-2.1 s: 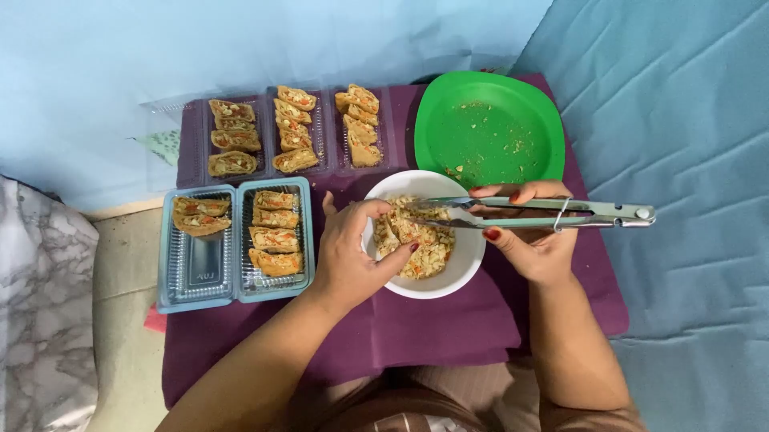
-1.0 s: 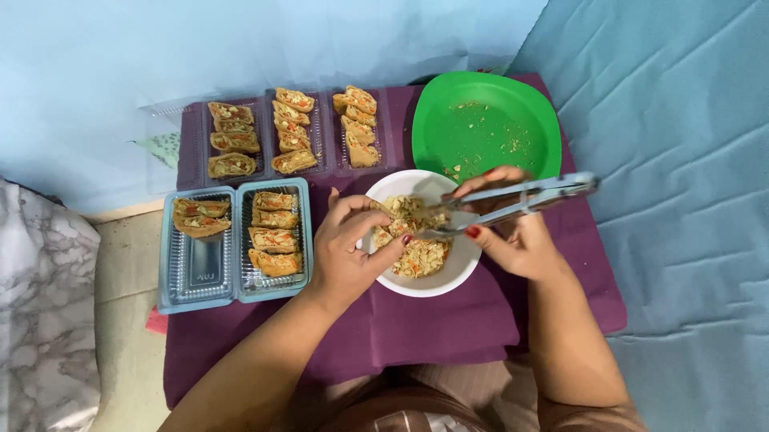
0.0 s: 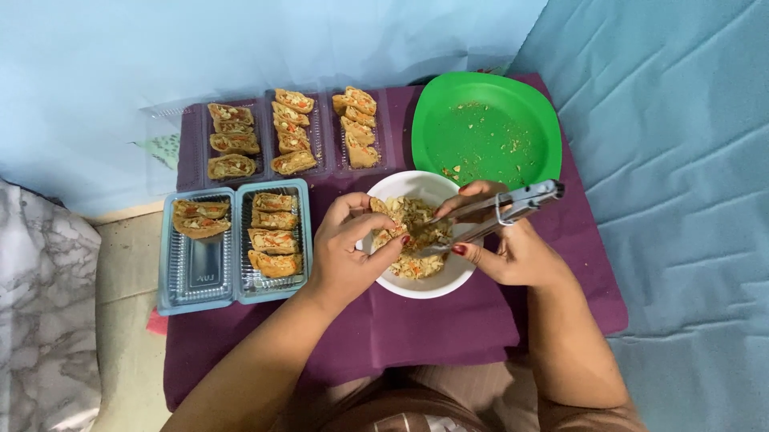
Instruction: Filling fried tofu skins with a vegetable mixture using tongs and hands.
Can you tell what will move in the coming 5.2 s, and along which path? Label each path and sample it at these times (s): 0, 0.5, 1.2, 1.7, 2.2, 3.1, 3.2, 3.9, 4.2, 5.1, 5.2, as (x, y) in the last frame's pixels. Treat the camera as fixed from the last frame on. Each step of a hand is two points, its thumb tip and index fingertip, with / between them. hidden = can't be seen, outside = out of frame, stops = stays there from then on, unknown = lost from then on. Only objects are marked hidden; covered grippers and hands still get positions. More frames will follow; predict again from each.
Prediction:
metal tongs: (495, 212) (475, 223) (496, 212) (497, 223) (485, 245) (509, 212) (504, 212) (474, 226) (495, 237) (493, 224) (491, 224)
fried tofu skin pocket: (387, 222) (382, 219) (379, 210) stops
left hand: (400, 234)/(390, 226) (400, 228)/(389, 223) (395, 228)/(364, 210) (394, 228)/(356, 201) (396, 228)/(355, 197) (395, 231)/(357, 198) (395, 231)/(359, 200) (394, 228)/(356, 195) stops
right hand: (449, 247)/(458, 195) (425, 257)/(436, 214) (435, 245)/(457, 206) (448, 257)/(462, 222) (439, 278)/(452, 248) (457, 230)/(483, 200) (455, 230)/(480, 203) (439, 238)/(451, 217) (450, 266)/(457, 234) (450, 232)/(472, 211) (451, 231)/(471, 211)

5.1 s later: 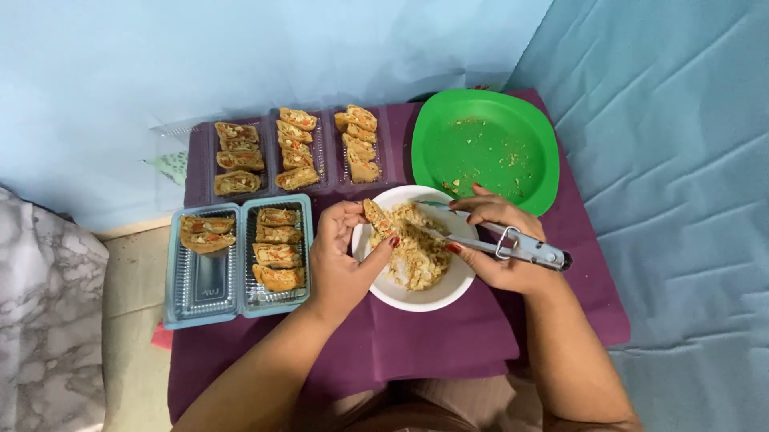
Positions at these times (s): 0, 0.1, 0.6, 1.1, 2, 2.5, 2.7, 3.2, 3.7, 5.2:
metal tongs: (490, 239) (488, 239) (469, 268) (461, 270) (524, 244) (515, 241) (520, 240) (515, 242) (520, 241) (528, 235)
fried tofu skin pocket: (380, 221) (380, 221) (379, 220) (380, 221) (391, 229) stops
left hand: (392, 241)/(355, 209) (392, 242)/(355, 209) (392, 242)/(355, 210) (393, 242)/(357, 209) (404, 250)/(370, 212) (405, 252)/(375, 215) (406, 253)/(375, 217) (404, 253)/(377, 216) (403, 254)/(378, 218) (403, 249)/(391, 238)
right hand: (448, 247)/(469, 226) (449, 245)/(468, 226) (437, 279)/(442, 263) (433, 271)/(433, 267) (473, 255)/(505, 238) (468, 254)/(498, 234) (475, 254)/(506, 232) (469, 254)/(497, 235) (472, 248)/(503, 233) (479, 248)/(511, 226)

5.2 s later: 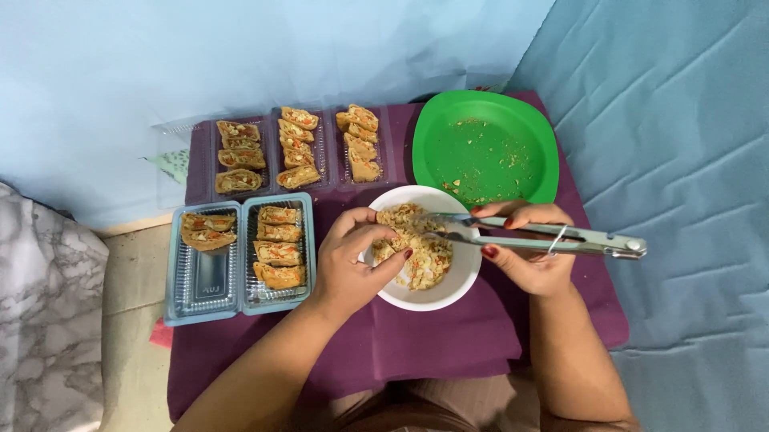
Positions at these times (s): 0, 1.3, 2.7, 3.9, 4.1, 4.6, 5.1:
metal tongs: (529, 235) (516, 221) (548, 247) (526, 259) (525, 259) stops
left hand: (405, 249)/(392, 237) (397, 246)/(389, 234) (402, 260)/(387, 220) (411, 266)/(402, 251) (411, 268)/(399, 252) (412, 265)/(402, 252) (407, 261)/(397, 263)
right hand: (480, 248)/(512, 226) (464, 237)/(495, 209) (503, 264)/(534, 231) (504, 265)/(539, 249) (501, 266)/(535, 251) (498, 271)/(533, 254) (498, 273)/(533, 257)

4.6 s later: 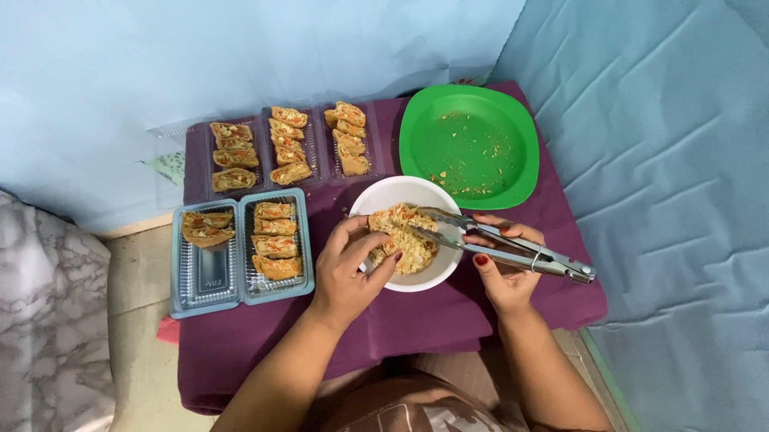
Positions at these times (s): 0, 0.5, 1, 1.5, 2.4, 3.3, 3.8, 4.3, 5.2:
metal tongs: (502, 245) (500, 246) (500, 248) (500, 253) (498, 255) (508, 259) (496, 260) (493, 260) (477, 256)
left hand: (397, 251)/(388, 239) (392, 247)/(383, 249) (388, 249)/(382, 245) (391, 249)/(386, 243) (396, 251)/(379, 236) (392, 253)/(375, 222) stops
right hand: (477, 253)/(509, 236) (477, 255)/(509, 239) (477, 256)/(508, 241) (475, 258)/(506, 243) (471, 264)/(504, 247) (479, 263)/(508, 252) (463, 265)/(494, 255) (458, 263)/(490, 252) (430, 256)/(461, 247)

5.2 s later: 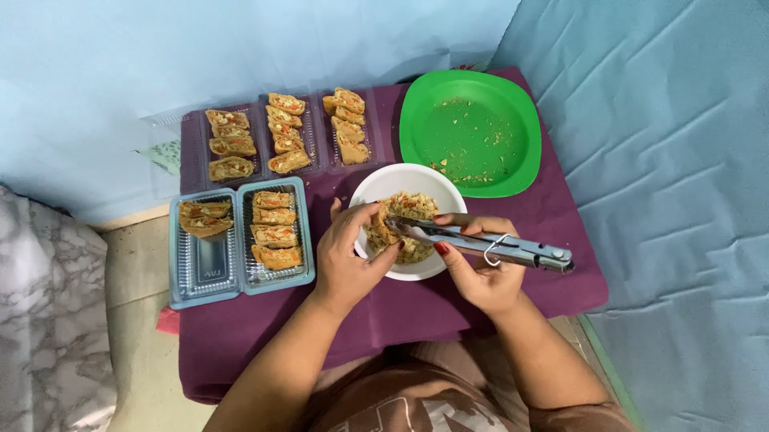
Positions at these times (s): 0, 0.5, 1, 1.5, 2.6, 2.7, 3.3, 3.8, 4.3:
metal tongs: (481, 242) (511, 235) (503, 225) (500, 240) (509, 230) (511, 230) (513, 231) (500, 228) (508, 223)
right hand: (434, 242)/(465, 234) (466, 235)/(500, 223) (477, 228)/(504, 216) (464, 246)/(494, 233) (469, 230)/(502, 218) (470, 230)/(504, 219) (470, 233)/(502, 221) (456, 233)/(489, 218) (465, 226)/(499, 212)

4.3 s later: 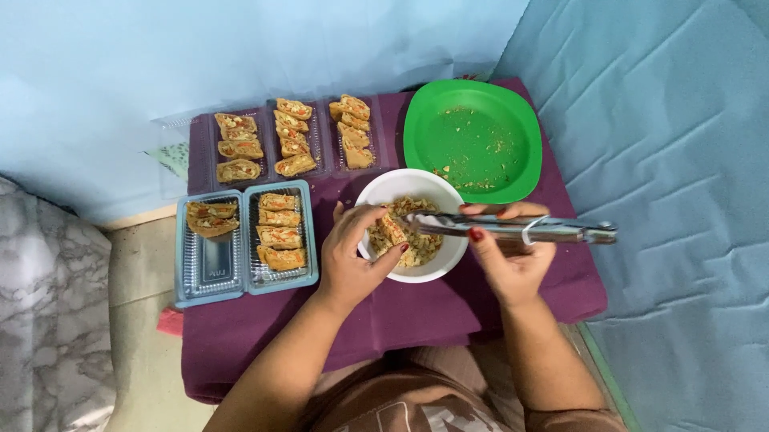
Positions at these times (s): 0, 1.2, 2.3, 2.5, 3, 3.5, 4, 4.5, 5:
metal tongs: (509, 227) (496, 197) (515, 197) (507, 202) (482, 231) (510, 215) (500, 214) (499, 218) (489, 217)
fried tofu skin pocket: (392, 228) (373, 212) (384, 216) (386, 219) stops
left hand: (401, 242)/(386, 207) (389, 226)/(361, 202) (398, 235)/(370, 207) (403, 235)/(371, 204) (402, 237)/(372, 205) stops
right hand: (468, 229)/(501, 216) (466, 218)/(479, 194) (487, 211)/(512, 188) (478, 217)/(504, 193) (434, 236)/(464, 220) (472, 222)/(504, 205) (468, 226)/(494, 206) (465, 231)/(488, 209) (444, 229)/(474, 212)

